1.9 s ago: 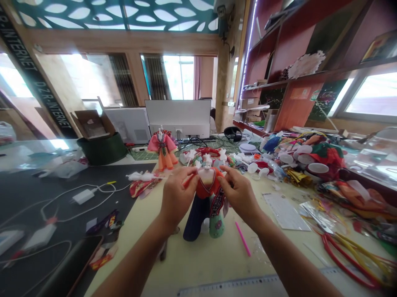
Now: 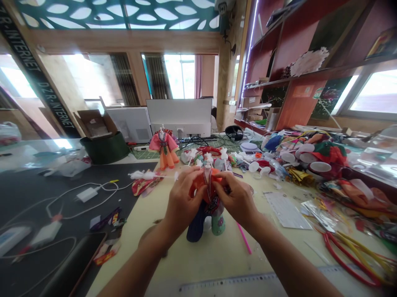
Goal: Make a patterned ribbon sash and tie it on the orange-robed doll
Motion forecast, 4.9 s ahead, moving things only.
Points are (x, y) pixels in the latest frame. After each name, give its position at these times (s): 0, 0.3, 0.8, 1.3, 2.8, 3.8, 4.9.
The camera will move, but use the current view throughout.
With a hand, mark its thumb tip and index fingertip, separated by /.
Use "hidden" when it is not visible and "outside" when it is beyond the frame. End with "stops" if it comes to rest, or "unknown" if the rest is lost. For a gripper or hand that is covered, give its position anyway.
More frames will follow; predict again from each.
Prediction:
dark red patterned ribbon sash: (214, 205) (214, 206) (214, 206) (214, 206) (217, 203) (223, 203) (230, 241)
left hand: (203, 184)/(205, 172) (201, 185)/(207, 174) (206, 186)/(194, 162) (209, 188)/(195, 164) (202, 179)/(205, 171) (194, 184)/(195, 180) (224, 246)/(224, 240)
right hand: (217, 182)/(214, 178) (217, 185)/(213, 178) (217, 185)/(214, 178) (217, 186)/(213, 178) (220, 176)/(212, 169) (226, 182)/(221, 176) (228, 223)/(222, 219)

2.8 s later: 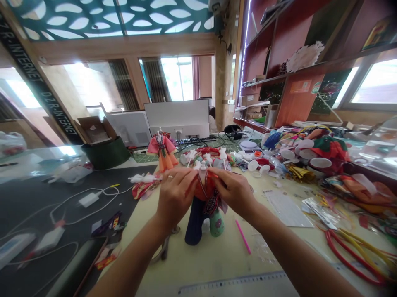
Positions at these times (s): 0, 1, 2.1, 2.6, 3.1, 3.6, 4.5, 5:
dark red patterned ribbon sash: (212, 204) (218, 204) (225, 242) (213, 250) (213, 266) (210, 223) (206, 203) (205, 200)
left hand: (196, 181)/(199, 172) (187, 187)/(189, 182) (219, 247)/(220, 241) (199, 246)/(203, 247) (197, 262)/(201, 262) (196, 223)/(196, 223) (192, 201)/(190, 197) (192, 195)/(190, 194)
right hand: (214, 177)/(207, 170) (220, 183)/(215, 177) (222, 224)/(217, 220) (229, 252)/(220, 240) (231, 261)/(230, 266) (225, 218)/(225, 219) (219, 194)/(219, 195) (218, 190)/(218, 192)

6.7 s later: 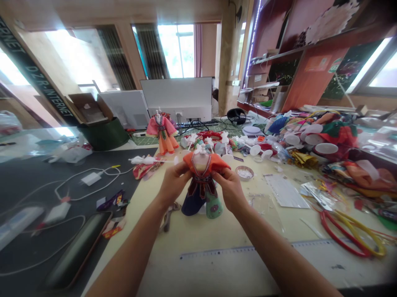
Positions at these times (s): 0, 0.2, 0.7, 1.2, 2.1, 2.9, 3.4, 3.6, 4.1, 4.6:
orange-robed doll: (202, 180) (203, 184) (204, 187) (205, 190) (206, 190) (205, 189) (206, 188) (206, 187) (202, 192) (205, 193)
dark red patterned ribbon sash: (202, 183) (202, 186) (203, 188) (204, 191) (205, 192) (204, 191) (206, 189) (207, 188) (195, 192) hidden
left hand: (197, 170)/(199, 164) (198, 171)/(200, 159) (200, 172)/(204, 168) (203, 177)/(206, 174) (205, 178)/(209, 174) (207, 174)/(211, 170) (211, 169)/(214, 160) (188, 166)/(191, 168) (202, 184)/(196, 173) (203, 187)/(200, 173)
right hand: (211, 171)/(210, 170) (210, 175)/(209, 172) (210, 179)/(208, 172) (208, 182)/(207, 172) (209, 180)/(208, 171) (209, 179)/(208, 169) (211, 177)/(212, 170) (212, 176)/(212, 169) (208, 185)/(209, 188) (207, 192)/(210, 182)

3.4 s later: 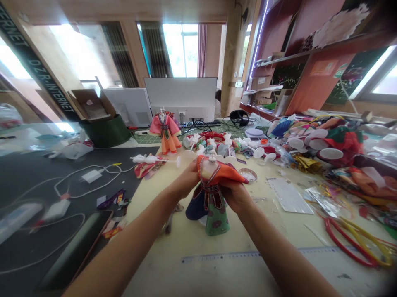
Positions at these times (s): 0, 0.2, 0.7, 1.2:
dark red patterned ribbon sash: (212, 191) (212, 191) (200, 194) hidden
left hand: (217, 171)/(220, 162) (194, 168)/(197, 169) (207, 186)/(201, 174) (209, 190)/(206, 175)
right hand: (217, 179)/(217, 172) (217, 179)/(218, 171) (213, 187)/(214, 191) (213, 194)/(217, 185)

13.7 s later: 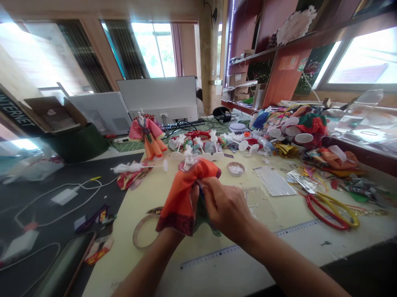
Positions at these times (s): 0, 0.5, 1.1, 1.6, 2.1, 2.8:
orange-robed doll: (194, 195) (193, 195) (207, 197) (207, 199) (211, 197) (204, 203)
dark red patterned ribbon sash: hidden hidden (198, 187) (199, 198) (208, 199) (203, 205)
right hand: (206, 189)/(203, 190) (208, 189)/(202, 191) (220, 181)/(210, 178) (224, 180)/(222, 184) (231, 176)/(226, 167) (215, 175)/(210, 175)

